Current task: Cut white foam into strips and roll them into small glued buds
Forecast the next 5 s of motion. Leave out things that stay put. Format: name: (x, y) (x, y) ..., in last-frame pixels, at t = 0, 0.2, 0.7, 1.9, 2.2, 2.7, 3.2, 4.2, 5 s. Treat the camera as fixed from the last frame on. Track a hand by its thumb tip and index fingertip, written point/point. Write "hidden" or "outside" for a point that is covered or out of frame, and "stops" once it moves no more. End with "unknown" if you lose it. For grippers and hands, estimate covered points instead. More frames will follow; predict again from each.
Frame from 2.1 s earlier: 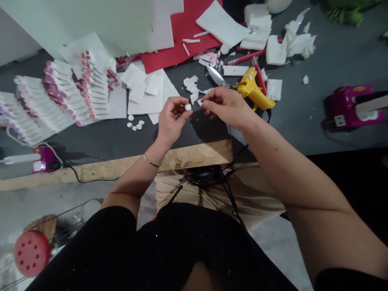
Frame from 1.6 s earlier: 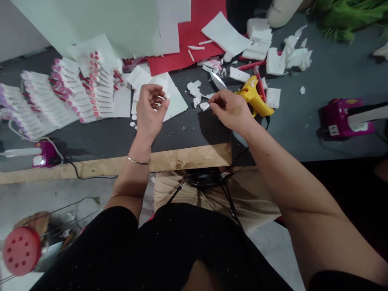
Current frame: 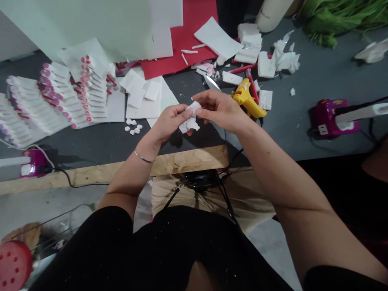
thin white foam strip: (190, 118) (191, 113) (194, 110) (194, 113) (196, 111) (194, 114) (194, 114) (187, 131) (188, 134)
left hand: (199, 112)/(192, 120) (197, 112)/(189, 117) (196, 107)/(190, 114) (200, 111)/(193, 117) (201, 110)/(191, 115) (203, 112)/(191, 118) (188, 118)/(184, 119) (171, 134)/(171, 135) (170, 139)/(170, 141)
right hand: (189, 111)/(191, 102) (195, 106)/(199, 105) (192, 113)/(199, 110) (193, 113)/(199, 114) (193, 109)/(200, 110) (192, 111)/(196, 109) (195, 109)/(203, 111) (204, 129)/(202, 131) (207, 134)/(201, 136)

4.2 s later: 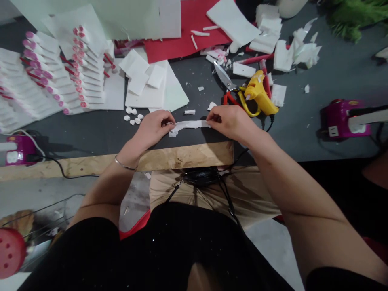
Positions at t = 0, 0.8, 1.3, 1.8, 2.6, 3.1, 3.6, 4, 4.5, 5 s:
thin white foam strip: (190, 124) (191, 127) (191, 128) (191, 131) (192, 124) (210, 102) (205, 114) (196, 120) (195, 117) (193, 112)
left hand: (174, 126)/(173, 127) (172, 132)/(172, 134) (172, 130)/(171, 132) (167, 135)/(174, 135) (170, 130)/(172, 131) (197, 128)/(190, 124) (195, 123)/(196, 128) (193, 124)/(189, 125) (196, 122)/(188, 122) (197, 110)/(185, 116)
right hand: (209, 123)/(207, 125) (212, 129)/(206, 131) (213, 127)/(210, 128) (212, 128)/(210, 135) (213, 125)/(213, 125) (222, 79)/(226, 92) (207, 99)/(207, 101) (198, 119)/(195, 122) (200, 117)/(197, 118) (189, 114)/(196, 121)

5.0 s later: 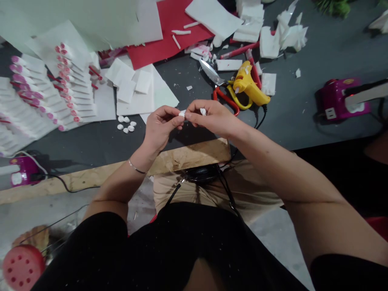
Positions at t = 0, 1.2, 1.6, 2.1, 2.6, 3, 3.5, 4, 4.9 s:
left hand: (186, 112)/(177, 118) (186, 119)/(184, 118) (185, 121)/(184, 117) (188, 125)/(187, 117) (185, 123)/(186, 116) (187, 123)/(187, 115) (183, 117)/(184, 111) (186, 122)/(189, 108) (184, 121)/(183, 114)
right hand: (178, 117)/(187, 122) (183, 121)/(190, 123) (178, 124)/(187, 123) (185, 124)/(190, 127) (183, 125)/(188, 124) (185, 122)/(191, 125) (179, 123)/(186, 123) (181, 117)/(190, 120) (179, 124)/(185, 122)

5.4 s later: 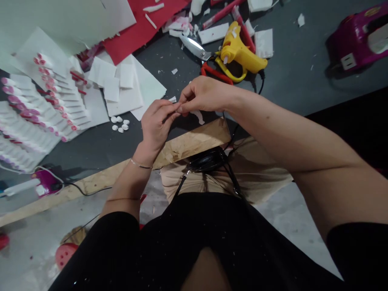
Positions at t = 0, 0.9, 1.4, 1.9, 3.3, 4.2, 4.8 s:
thin white foam strip: (178, 108) (171, 106) (176, 109) (171, 106) stops
left hand: (179, 115)/(179, 107) (174, 109)/(172, 105) (179, 115)/(177, 108) (170, 108)/(171, 105) (170, 106)/(168, 103) (168, 104)/(167, 105) (175, 111)/(171, 99)
right hand: (176, 115)/(182, 113) (166, 114)/(176, 110) (175, 117)/(182, 113) (168, 113)/(171, 112) (164, 110)/(171, 108) stops

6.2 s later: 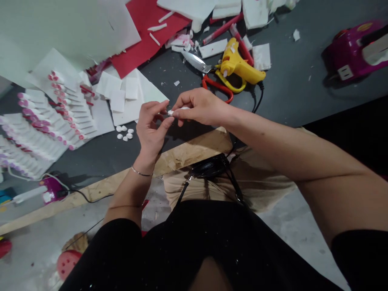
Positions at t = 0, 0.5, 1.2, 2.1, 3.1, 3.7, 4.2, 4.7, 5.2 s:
left hand: (174, 120)/(169, 104) (174, 118)/(173, 116) (171, 116)/(169, 115) (168, 117)/(165, 117) (178, 124)/(170, 113) (170, 114)/(167, 118) (166, 117)/(166, 115) (175, 124)/(170, 106) (172, 118)/(170, 117)

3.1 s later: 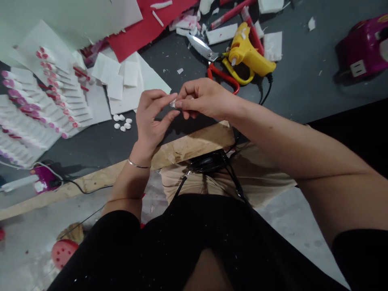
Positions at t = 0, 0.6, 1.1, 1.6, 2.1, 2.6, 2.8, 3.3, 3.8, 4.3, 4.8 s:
left hand: (180, 114)/(172, 102) (172, 103)/(168, 107) (167, 105)/(167, 105) (177, 114)/(172, 95) (173, 107)/(171, 107) (169, 102)/(167, 105) (170, 103)/(167, 105) (174, 107)/(168, 97) (173, 104)/(171, 108) (171, 99)/(167, 108) (176, 102)/(170, 108)
right hand: (167, 109)/(179, 107) (166, 108)/(177, 105) (161, 111)/(173, 107) (170, 110)/(174, 104) (169, 107)/(176, 105) (167, 107)/(172, 105) (166, 103)/(172, 103) (166, 107)/(171, 104) (170, 108)/(171, 105) (188, 86)/(186, 90) (167, 110)/(178, 109)

